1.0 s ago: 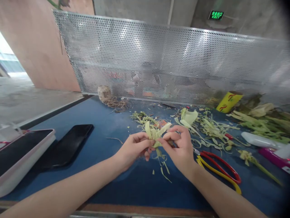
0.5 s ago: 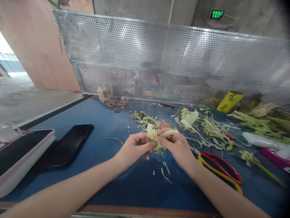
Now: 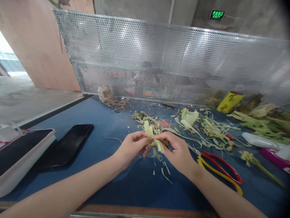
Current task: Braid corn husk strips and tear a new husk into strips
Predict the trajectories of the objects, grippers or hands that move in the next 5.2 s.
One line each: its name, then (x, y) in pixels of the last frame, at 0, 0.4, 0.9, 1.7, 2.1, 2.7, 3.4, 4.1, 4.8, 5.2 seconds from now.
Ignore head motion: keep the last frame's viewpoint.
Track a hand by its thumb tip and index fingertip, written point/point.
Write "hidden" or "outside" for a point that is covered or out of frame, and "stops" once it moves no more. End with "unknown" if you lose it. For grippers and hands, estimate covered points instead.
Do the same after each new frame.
pale green corn husk braid: (154, 140) (154, 139) (156, 138) (154, 144) (153, 143) (155, 141) (152, 145) (153, 138) (153, 134) (154, 135)
left hand: (153, 140)/(151, 145) (158, 145)/(156, 146) (157, 141)/(158, 146) (155, 144)/(157, 149) (152, 140)/(157, 146) (155, 145)/(158, 145) (152, 149)/(154, 152) (155, 145)/(155, 140) (155, 142)/(153, 136) (156, 142)/(151, 136)
right hand: (158, 143)/(154, 141) (159, 142)/(150, 139) (158, 141)/(159, 135) (159, 145)/(155, 146) (159, 144)/(154, 145) (160, 144)/(157, 146) (161, 147)/(157, 149) (160, 133)/(156, 143) (160, 136)/(156, 138) (159, 137)/(156, 138)

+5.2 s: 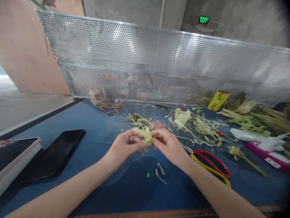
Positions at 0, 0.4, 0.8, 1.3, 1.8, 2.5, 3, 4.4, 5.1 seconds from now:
pale green corn husk braid: (146, 137) (148, 140) (149, 139) (151, 136) (148, 138) (151, 136) (148, 140) (150, 150) (148, 145)
left hand: (148, 145)/(144, 139) (147, 147)/(139, 135) (149, 148)/(137, 135) (146, 144)/(137, 136) (146, 139)/(142, 145) (151, 144)/(143, 131) (152, 146)/(149, 138) (155, 150)/(151, 157) (149, 150)/(147, 147)
right hand: (152, 139)/(149, 140) (144, 149)/(146, 145) (146, 147)/(146, 143) (156, 132)/(157, 130) (149, 139)/(147, 138) (148, 140)/(151, 138) (150, 138)/(146, 143) (152, 137)/(150, 141) (150, 149)/(150, 147)

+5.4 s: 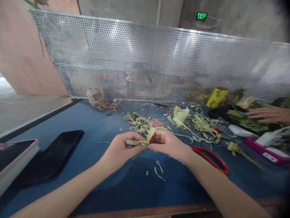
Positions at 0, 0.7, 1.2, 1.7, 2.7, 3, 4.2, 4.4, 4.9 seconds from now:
pale green corn husk braid: (145, 142) (148, 138) (148, 142) (146, 137) (149, 140) (149, 141) (150, 143) (148, 140) (149, 135)
left hand: (147, 146)/(145, 146) (145, 143)/(138, 126) (147, 146)/(141, 130) (135, 132)/(138, 135) (148, 147)/(140, 123) (146, 145)/(135, 116) (145, 145)/(148, 146) (143, 142)/(142, 147) (140, 139)/(142, 144)
right hand: (149, 148)/(149, 145) (147, 140)/(147, 142) (150, 135)/(147, 141) (153, 142)/(150, 134) (149, 135)/(153, 143) (149, 135)/(151, 142) (152, 133)/(151, 138) (150, 139)/(149, 135) (158, 133)/(162, 137)

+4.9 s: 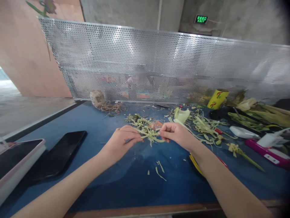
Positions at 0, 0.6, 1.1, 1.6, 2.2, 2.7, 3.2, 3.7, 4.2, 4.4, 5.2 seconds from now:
pale green corn husk braid: (150, 136) (150, 140) (152, 138) (154, 138) (150, 140) (148, 138) (152, 143) (150, 138) (153, 138) (153, 134) (145, 140)
left hand: (141, 139)/(143, 144) (145, 141)/(143, 136) (149, 145)/(143, 139) (146, 144)/(144, 150) (143, 140)/(145, 144) (139, 137)/(141, 140) (143, 139)/(146, 143) (147, 144)/(144, 146) (148, 145)/(145, 151) (147, 145)/(146, 151) (144, 137)/(146, 143)
right hand: (159, 133)/(163, 137) (149, 138)/(151, 143) (151, 135)/(156, 140) (154, 130)/(159, 137) (151, 139)/(150, 134) (155, 140)/(158, 144) (153, 137)/(147, 138) (151, 134)/(151, 141) (153, 131)/(151, 138) (158, 125)/(154, 132) (144, 144)/(145, 145)

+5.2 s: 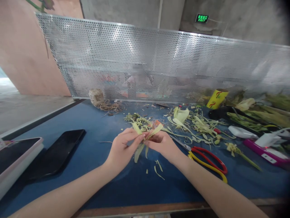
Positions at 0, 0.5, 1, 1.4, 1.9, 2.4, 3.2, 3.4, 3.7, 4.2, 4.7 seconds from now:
left hand: (143, 136)/(145, 142) (148, 142)/(145, 143) (147, 144)/(141, 149) (142, 136)/(143, 137) (142, 134)/(143, 136) (149, 142)/(142, 142) (142, 134)/(144, 130) (144, 136)/(145, 129) (141, 138)/(147, 135) (142, 139)/(147, 141) (145, 138)/(144, 135)
right hand: (143, 143)/(144, 144) (148, 136)/(148, 142) (148, 134)/(148, 142) (146, 145)/(149, 139) (150, 141)/(151, 135) (151, 141)/(148, 139) (149, 148)/(142, 143) (148, 147)/(143, 148) (148, 142)/(145, 142) (149, 136)/(147, 137) (151, 137)/(148, 138)

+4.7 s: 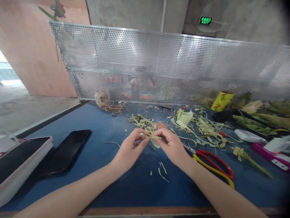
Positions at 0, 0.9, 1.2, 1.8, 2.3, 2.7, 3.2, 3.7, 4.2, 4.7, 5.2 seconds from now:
pale green corn husk braid: (151, 138) (153, 139) (147, 136) (147, 138) (148, 145) (146, 148) (150, 138) (149, 139) (149, 142) stops
left hand: (149, 139)/(148, 136) (151, 142)/(144, 126) (146, 136)/(141, 127) (145, 137)/(142, 133) (149, 141)/(146, 139) (149, 141)/(145, 136) (149, 140)/(142, 130) (150, 141)/(144, 133) (150, 143)/(146, 139) (152, 146)/(151, 141) (151, 148)/(152, 147)
right hand: (155, 139)/(153, 139) (152, 137)/(157, 144) (158, 139)/(158, 131) (154, 156)/(147, 155) (155, 159)/(149, 163) (150, 154)/(146, 155) (152, 138)/(153, 140) (157, 141)/(156, 134) (153, 152)/(147, 152) (153, 146)/(153, 148) (154, 143)/(154, 144)

